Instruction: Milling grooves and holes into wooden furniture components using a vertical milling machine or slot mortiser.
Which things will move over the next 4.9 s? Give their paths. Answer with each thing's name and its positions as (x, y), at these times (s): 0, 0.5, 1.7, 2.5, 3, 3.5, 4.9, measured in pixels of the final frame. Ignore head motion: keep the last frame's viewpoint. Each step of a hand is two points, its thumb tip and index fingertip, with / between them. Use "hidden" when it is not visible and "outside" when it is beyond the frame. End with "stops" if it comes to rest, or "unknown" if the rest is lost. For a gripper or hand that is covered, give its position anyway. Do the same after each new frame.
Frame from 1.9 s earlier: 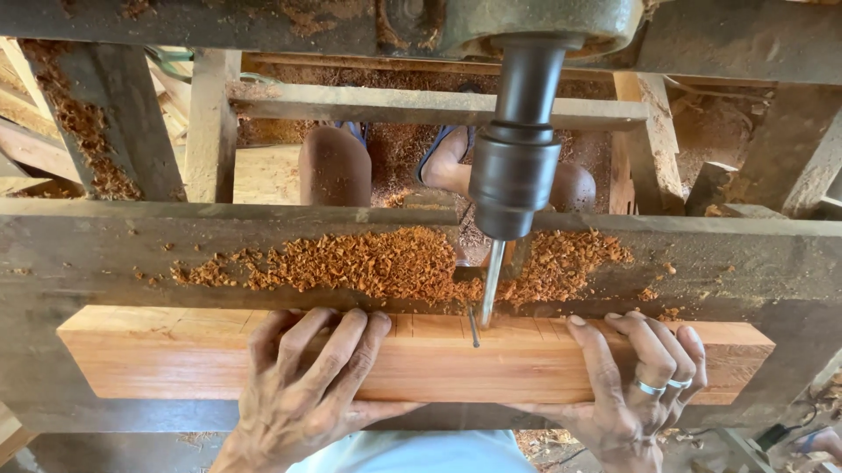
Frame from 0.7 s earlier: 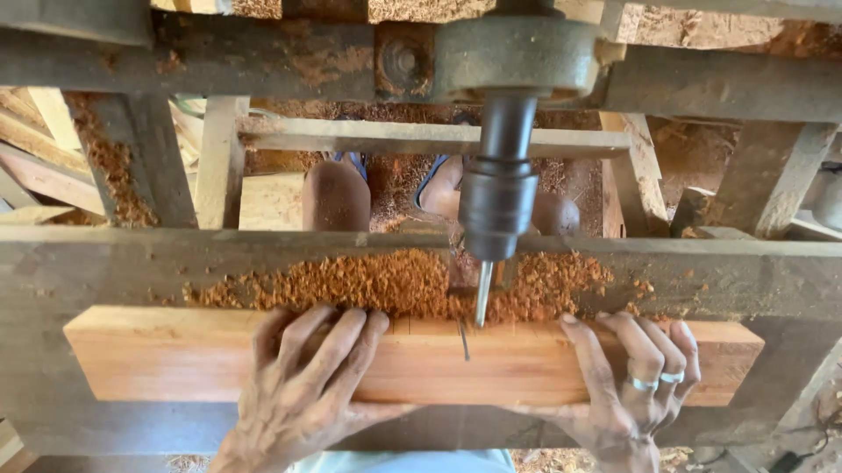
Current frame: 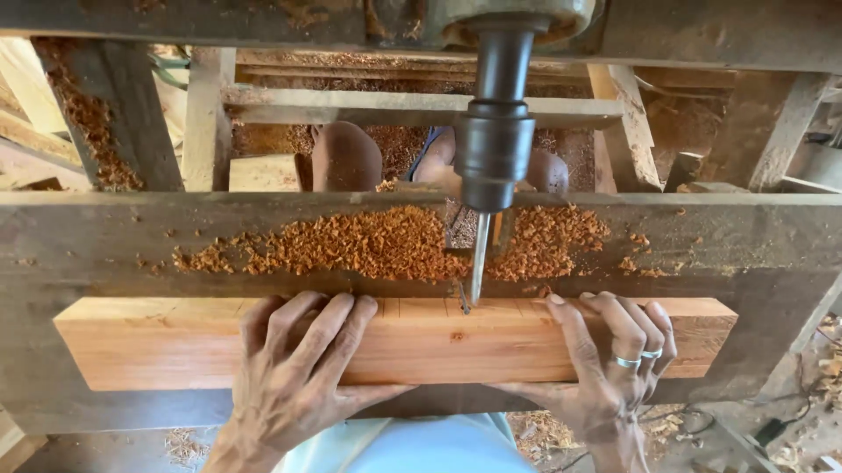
long reddish wooden beam: (397, 343) (393, 337) (388, 326) (389, 343) (379, 343) (379, 339) (373, 322)
left hand: (402, 379)/(364, 303) (400, 376)/(363, 299) (399, 364)/(363, 289) (391, 388)/(356, 310) (389, 383)/(355, 303) (390, 379)/(352, 298) (385, 363)/(348, 281)
right hand: (492, 380)/(557, 302) (489, 372)/(556, 298) (490, 352)/(557, 282) (485, 385)/(549, 310) (479, 382)/(544, 307) (481, 375)/(544, 302) (481, 354)/(549, 278)

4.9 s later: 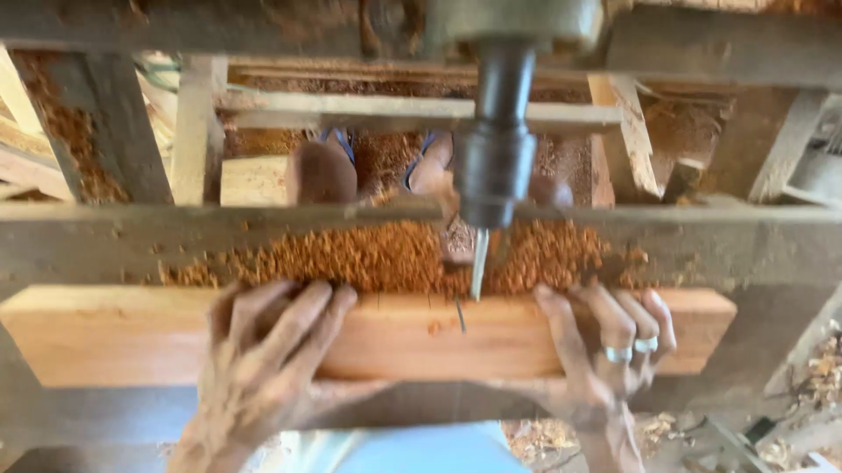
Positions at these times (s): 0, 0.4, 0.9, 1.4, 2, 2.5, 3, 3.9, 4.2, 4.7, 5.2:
long reddish wooden beam: (368, 338) (369, 369) (363, 359) (363, 354) (363, 349) (362, 344) (368, 353) (350, 359) (350, 356) (347, 351) (347, 345)
left hand: (379, 380)/(343, 296) (377, 406)/(339, 331) (372, 396)/(338, 319) (373, 393)/(337, 317) (378, 387)/(337, 312) (373, 385)/(335, 306) (370, 393)/(331, 310) (370, 396)/(324, 319) (370, 393)/(324, 318) (370, 392)/(321, 316) (366, 384)/(319, 309)
right hand: (477, 370)/(547, 294) (467, 409)/(532, 330) (466, 397)/(531, 320) (466, 390)/(532, 318) (471, 384)/(536, 313) (469, 375)/(536, 304) (467, 389)/(534, 311) (466, 393)/(549, 318) (466, 394)/(549, 318) (464, 384)/(550, 317) (463, 376)/(549, 309)

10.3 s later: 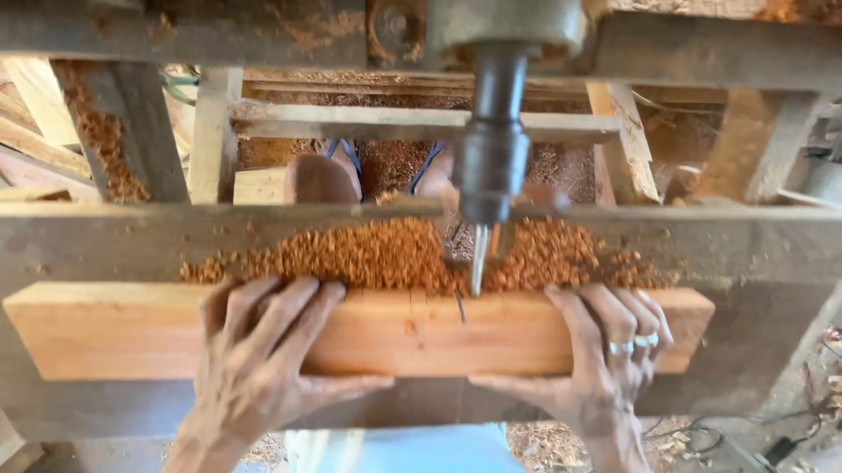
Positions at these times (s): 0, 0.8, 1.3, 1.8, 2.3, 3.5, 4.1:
long reddish wooden beam: (359, 332) (360, 421) (361, 395) (358, 355) (358, 346) (358, 335) (361, 348)
left hand: (378, 380)/(329, 293) (420, 298)/(399, 277) (393, 455)/(348, 359) (384, 390)/(346, 316) (385, 382)/(348, 308) (383, 381)/(346, 307) (390, 388)/(353, 312)
right hand: (474, 371)/(556, 295) (458, 457)/(538, 388) (462, 429)/(540, 361) (466, 387)/(545, 320) (466, 379)/(547, 312) (469, 375)/(551, 302) (469, 389)/(551, 317)

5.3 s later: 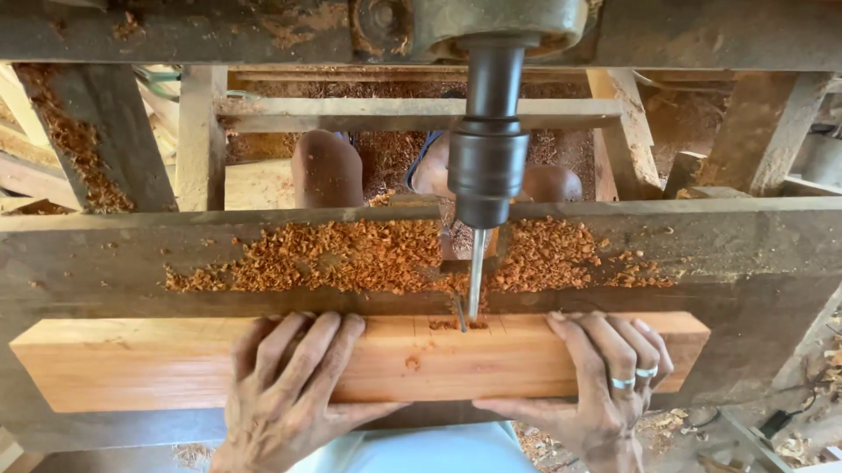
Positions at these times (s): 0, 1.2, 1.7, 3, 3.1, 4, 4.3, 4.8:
long reddish wooden beam: (363, 360) (361, 336) (363, 345) (370, 356) (370, 353) (369, 354) (372, 344) (365, 346)
left hand: (395, 394)/(350, 318) (392, 380)/(354, 301) (389, 383)/(346, 309) (402, 395)/(358, 318) (402, 393)/(359, 318) (400, 394)/(358, 318) (402, 380)/(364, 304) (395, 384)/(355, 308)
right hand: (476, 394)/(558, 319) (478, 374)/(563, 298) (474, 378)/(557, 303) (482, 390)/(564, 313) (482, 388)/(565, 312) (484, 392)/(564, 318) (488, 380)/(573, 303) (479, 382)/(563, 308)

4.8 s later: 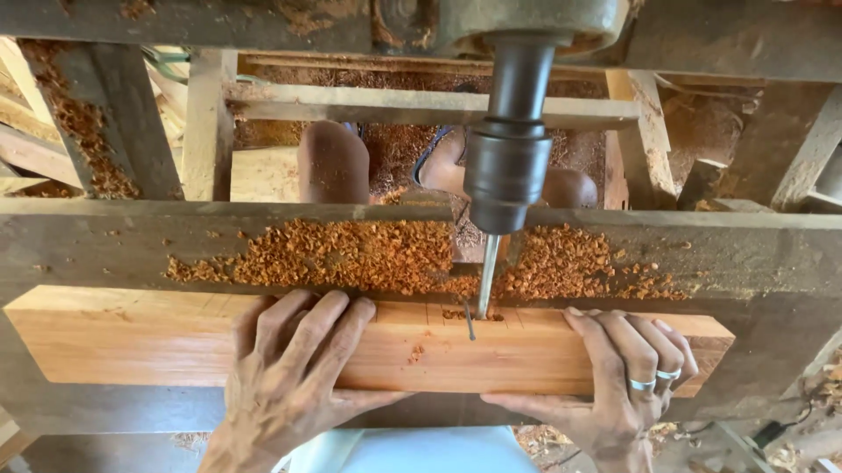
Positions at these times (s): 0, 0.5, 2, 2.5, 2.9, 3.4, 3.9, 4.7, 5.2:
long reddish wooden beam: (370, 344) (376, 354) (377, 351) (380, 337) (384, 350) (386, 347) (389, 353) (397, 331) (388, 345)
left hand: (398, 383)/(362, 305) (404, 394)/(363, 318) (410, 393)/(372, 313) (411, 378)/(375, 298) (415, 390)/(377, 313) (413, 390)/(378, 310) (417, 398)/(385, 317) (421, 379)/(388, 301) (417, 390)/(384, 310)
right hand: (484, 386)/(575, 315) (488, 396)/(578, 326) (495, 389)/(583, 320) (496, 376)/(591, 308) (500, 390)/(590, 321) (500, 388)/(593, 317) (502, 394)/(592, 327) (510, 378)/(607, 310) (503, 385)/(594, 317)

